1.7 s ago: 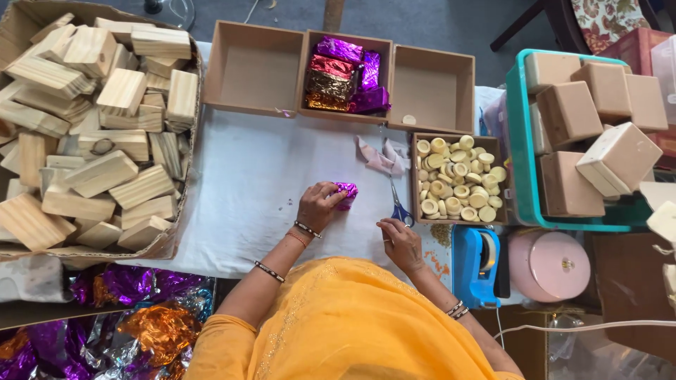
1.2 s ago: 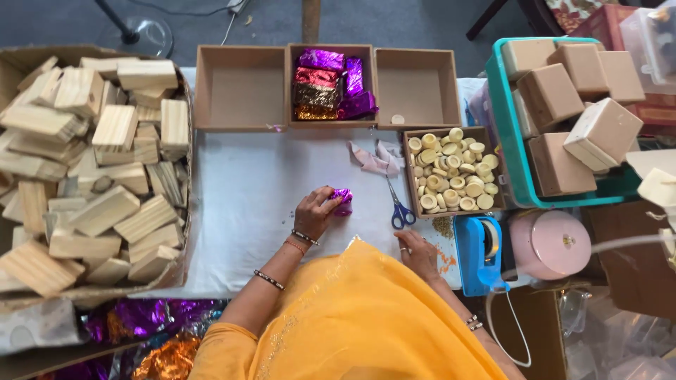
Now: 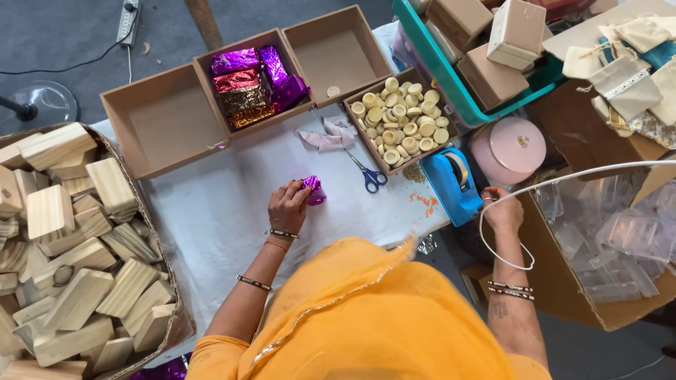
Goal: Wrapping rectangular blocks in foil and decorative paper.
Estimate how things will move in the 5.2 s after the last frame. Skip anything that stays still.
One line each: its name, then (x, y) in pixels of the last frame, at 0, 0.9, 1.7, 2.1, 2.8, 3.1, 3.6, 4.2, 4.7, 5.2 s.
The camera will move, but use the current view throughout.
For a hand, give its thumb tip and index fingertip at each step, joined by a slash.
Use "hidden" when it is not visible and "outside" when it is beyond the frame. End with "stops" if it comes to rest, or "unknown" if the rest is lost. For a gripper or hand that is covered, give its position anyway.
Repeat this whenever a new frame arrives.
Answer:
right hand: (485, 192)/(489, 190) (475, 197)/(479, 197) (459, 210)/(486, 195) (452, 207)/(480, 200) (473, 192)/(475, 198) (443, 145)/(446, 140) (385, 128)/(401, 116) (390, 99)/(405, 86) (406, 90)/(411, 81) (396, 106)/(398, 104)

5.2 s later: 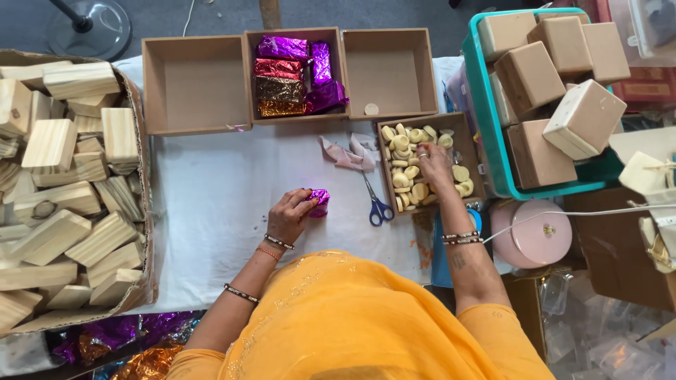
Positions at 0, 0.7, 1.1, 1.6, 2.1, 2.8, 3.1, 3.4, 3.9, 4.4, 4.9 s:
blue tape dispenser: (449, 245) (449, 245) (450, 245) (448, 242) (450, 242) (459, 249) (466, 241) (459, 184) (447, 136) (450, 137) (454, 136)
right hand: (422, 145)/(424, 144) (435, 168)/(437, 159) (457, 242)/(483, 237) (439, 242)/(472, 245) (440, 241)/(474, 245) (451, 253)/(484, 250) (455, 248)/(487, 246) (448, 194)/(483, 188) (443, 142)/(476, 135) (459, 152)/(470, 144) (459, 180)/(489, 170)

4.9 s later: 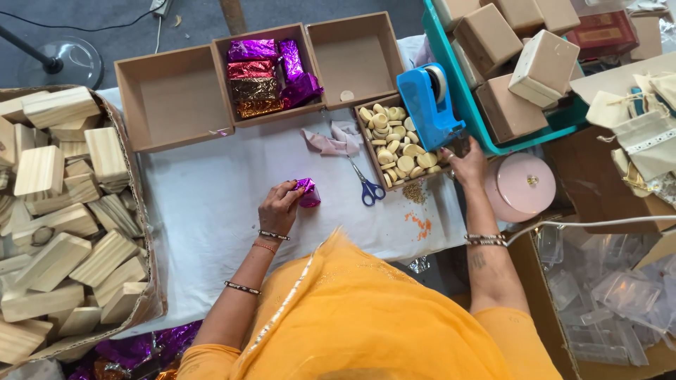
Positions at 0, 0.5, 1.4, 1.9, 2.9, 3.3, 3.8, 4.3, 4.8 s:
right hand: (442, 150)/(469, 135) (418, 136)/(448, 131) (452, 183)/(454, 181) (420, 226)/(429, 221) (412, 204)/(407, 200) (387, 209)/(384, 207) unknown

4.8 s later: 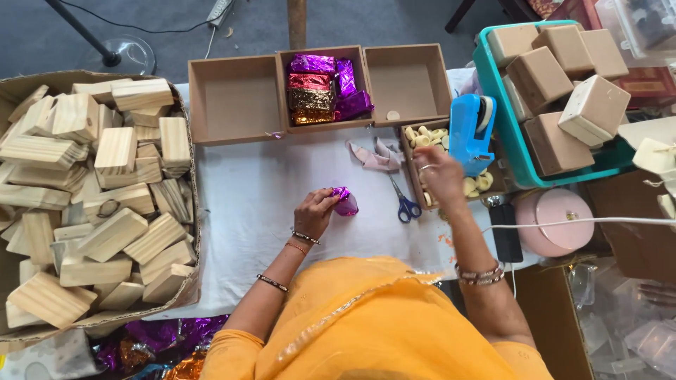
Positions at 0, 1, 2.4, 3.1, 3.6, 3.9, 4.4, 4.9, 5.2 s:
right hand: (420, 157)/(419, 151) (475, 145)/(476, 148) (491, 140)/(491, 143) (485, 142)/(490, 141) (478, 141)/(482, 139) (491, 132)/(488, 139) (470, 128)/(485, 131) (476, 126)/(489, 124) (475, 124)/(486, 124)

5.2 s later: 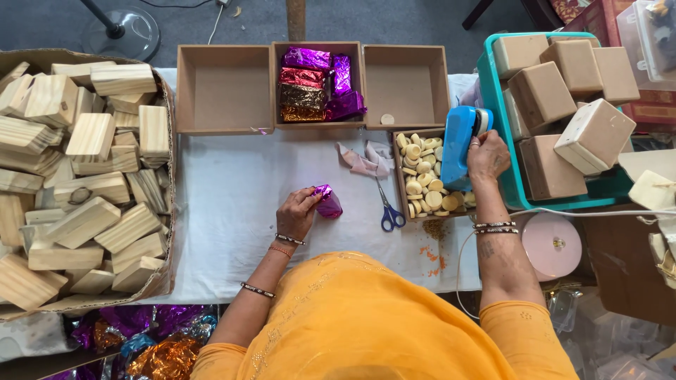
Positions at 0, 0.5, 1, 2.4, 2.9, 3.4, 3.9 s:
right hand: (471, 138)/(483, 139) (492, 143)/(495, 146) (468, 155)/(479, 158) (482, 158)/(484, 158) (488, 161)/(487, 161) (486, 172)/(486, 172) (480, 183)/(480, 184)

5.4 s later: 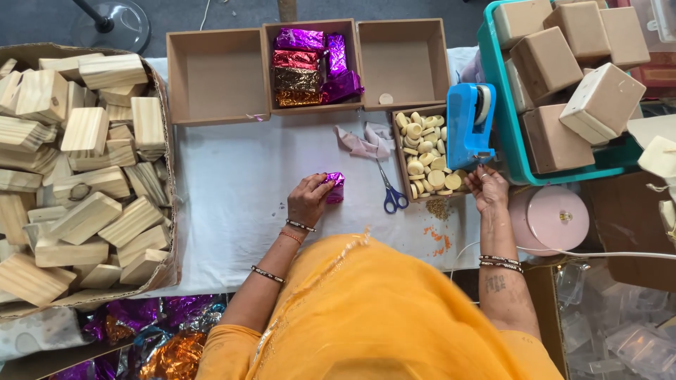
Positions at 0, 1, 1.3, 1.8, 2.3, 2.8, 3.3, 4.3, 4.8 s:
left hand: (328, 190)/(332, 182) (333, 191)/(338, 183) (337, 194)/(337, 182) (334, 192)/(333, 186) (335, 191)/(336, 181) (337, 192)/(337, 180) (331, 189)/(332, 179) (322, 194)/(312, 182) (318, 192)/(321, 173)
right hand: (479, 166)/(480, 167) (388, 182)/(387, 181) (347, 184)/(348, 186) (345, 184)/(349, 190) (343, 184)/(349, 192) (346, 185)/(350, 196) (359, 196)/(358, 207) (340, 184)/(348, 172) (335, 190)/(341, 166)

